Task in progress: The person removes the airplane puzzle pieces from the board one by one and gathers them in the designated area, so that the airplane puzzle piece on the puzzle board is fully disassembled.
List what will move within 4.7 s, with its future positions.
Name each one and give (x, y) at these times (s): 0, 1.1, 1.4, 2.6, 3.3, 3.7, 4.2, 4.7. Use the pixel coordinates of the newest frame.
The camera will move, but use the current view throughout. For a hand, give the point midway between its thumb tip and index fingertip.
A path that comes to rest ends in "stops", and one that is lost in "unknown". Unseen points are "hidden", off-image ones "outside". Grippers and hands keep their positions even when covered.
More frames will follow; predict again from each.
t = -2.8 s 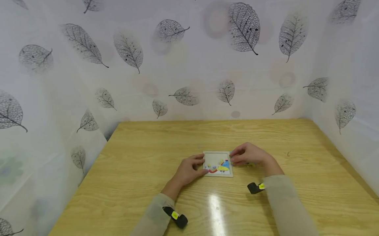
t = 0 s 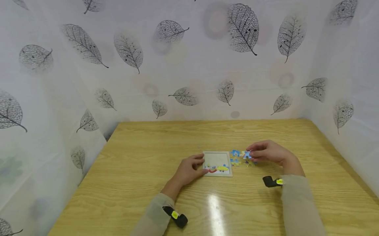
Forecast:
blue puzzle piece with airplane tail: (247, 155) (262, 158) (265, 162) stops
right hand: (249, 153) (264, 156) (265, 160) (253, 152) (237, 150) (227, 152) (216, 160) (210, 166)

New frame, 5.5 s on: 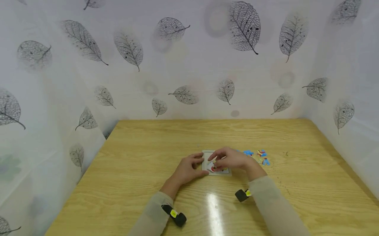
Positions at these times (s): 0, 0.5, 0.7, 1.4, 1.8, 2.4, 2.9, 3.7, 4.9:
white corner puzzle piece with red airplane nose: (211, 168) (226, 166) (230, 165) (236, 172) stops
red, yellow and white edge puzzle piece: (217, 170) (217, 170) (217, 170) (217, 170) (217, 170) (217, 170) (216, 169) (223, 168) (251, 171)
right hand: (212, 163) (227, 164) (233, 164) (239, 170) (228, 162) (219, 168) (220, 168) (225, 166) (255, 170)

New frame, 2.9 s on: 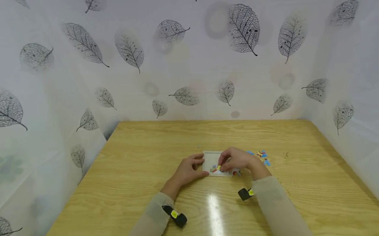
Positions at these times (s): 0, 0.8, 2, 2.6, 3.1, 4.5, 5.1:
red, yellow and white edge puzzle piece: (216, 169) (223, 169) (251, 171) stops
yellow and white corner puzzle piece: (225, 172) (225, 172) (225, 172) (225, 172) (225, 172) (228, 168) (247, 163)
right hand: (220, 169) (225, 166) (255, 170) (255, 169) (244, 162) (230, 166) (249, 161)

